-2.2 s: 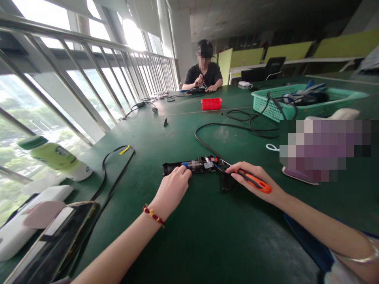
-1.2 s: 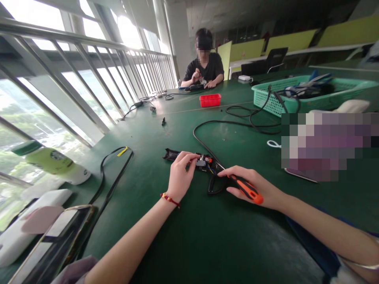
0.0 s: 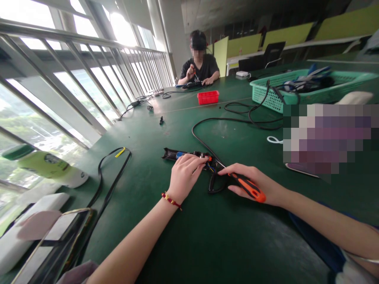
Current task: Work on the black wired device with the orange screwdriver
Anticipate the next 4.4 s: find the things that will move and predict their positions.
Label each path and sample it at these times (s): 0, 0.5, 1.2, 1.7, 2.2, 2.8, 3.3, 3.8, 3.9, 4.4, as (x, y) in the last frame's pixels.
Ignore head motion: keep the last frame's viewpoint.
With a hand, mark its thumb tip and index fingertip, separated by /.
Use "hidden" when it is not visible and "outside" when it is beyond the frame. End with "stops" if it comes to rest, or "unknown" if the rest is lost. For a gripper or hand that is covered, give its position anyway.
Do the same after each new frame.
orange and black screwdriver: (241, 181) (246, 175) (259, 173) (253, 176) (251, 175) (251, 175) (248, 174) (257, 167) (257, 166) (254, 168)
left hand: (204, 164)/(207, 161) (206, 165)/(207, 165) (204, 164)/(206, 165) (205, 164)/(206, 165) (204, 164)/(207, 165) (202, 163)/(207, 162) (201, 164)/(202, 153) (211, 169)/(202, 154) stops
right hand: (231, 189)/(220, 175) (233, 179)/(231, 166) (244, 169)/(248, 168) (241, 174)/(244, 168) (240, 174)/(242, 170) (239, 174)/(240, 169) (239, 176)/(241, 170) (243, 169)/(246, 167) (243, 168)/(248, 165) (242, 170)/(246, 168)

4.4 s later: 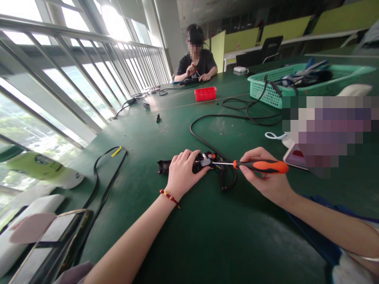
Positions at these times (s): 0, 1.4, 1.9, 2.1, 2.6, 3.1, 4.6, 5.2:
orange and black screwdriver: (252, 165) (253, 168) (247, 159) (250, 170) (248, 159) (249, 159) (250, 168) (249, 160)
right hand: (240, 167)/(244, 165) (240, 165)/(245, 155) (241, 169)/(250, 151) (239, 168)/(243, 157) (242, 166)/(251, 149) (241, 166)/(250, 147) (239, 166)/(241, 154) (240, 165)/(246, 149)

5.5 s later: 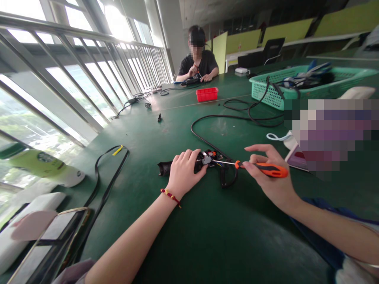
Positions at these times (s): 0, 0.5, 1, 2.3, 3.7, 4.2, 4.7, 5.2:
right hand: (242, 165)/(247, 152) (242, 164)/(246, 155) (243, 163)/(246, 152) (243, 164)/(247, 154) (238, 175)/(241, 166) (240, 172)/(240, 169) (242, 166)/(244, 160) (243, 167)/(248, 154)

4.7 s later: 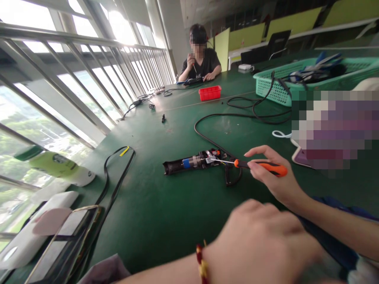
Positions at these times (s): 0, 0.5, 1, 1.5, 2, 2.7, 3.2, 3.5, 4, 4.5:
orange and black screwdriver: (252, 166) (252, 162) (252, 166) (244, 159) (217, 143) (248, 180) (248, 175) (244, 176) stops
black wired device with open casing: (198, 162) (198, 161) (198, 162) (196, 159) (196, 159) (198, 159) (170, 155) (131, 154) (123, 158) (120, 155)
right hand: (247, 164)/(248, 158) (248, 165)/(253, 152) (248, 169)/(249, 161) (236, 165)/(235, 161) (206, 139)/(212, 150) (239, 186)/(234, 178) (242, 177)/(238, 172) (237, 181)/(234, 174) (236, 183)/(232, 175) (237, 181)/(235, 173)

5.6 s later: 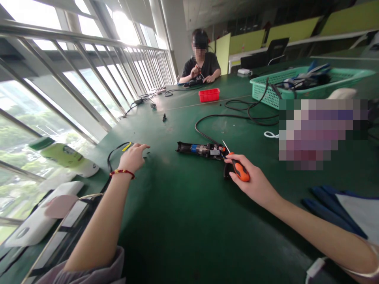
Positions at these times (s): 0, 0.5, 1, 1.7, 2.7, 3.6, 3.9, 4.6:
orange and black screwdriver: (235, 163) (235, 164) (241, 161) (231, 168) (229, 171) stops
black wired device with open casing: (204, 150) (204, 151) (204, 150) (196, 154) stops
left hand: (141, 157)/(150, 148) (142, 158)/(147, 158) (182, 174)/(187, 173) (192, 160)/(197, 159) (196, 157)/(199, 156) (199, 168)/(199, 169) (196, 167)/(197, 168) (203, 163)/(203, 163)
right hand: (232, 174)/(227, 160) (232, 175)/(226, 160) (235, 171)/(232, 156) (229, 180)/(221, 164) (228, 184)/(217, 167) stops

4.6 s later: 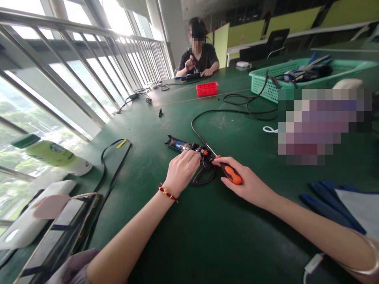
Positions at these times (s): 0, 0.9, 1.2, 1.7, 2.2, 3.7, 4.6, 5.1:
orange and black screwdriver: (225, 167) (237, 170) (238, 170) (235, 170) (237, 164) (236, 167) stops
left hand: (200, 160)/(200, 160) (201, 157)/(192, 146) (201, 157)/(191, 148) stops
right hand: (224, 181)/(214, 164) (234, 175)/(235, 170) (234, 174)/(235, 169) (232, 174)/(232, 168) (241, 164)/(238, 160) (233, 170)/(236, 159) (233, 171)/(233, 159) (231, 170)/(231, 162)

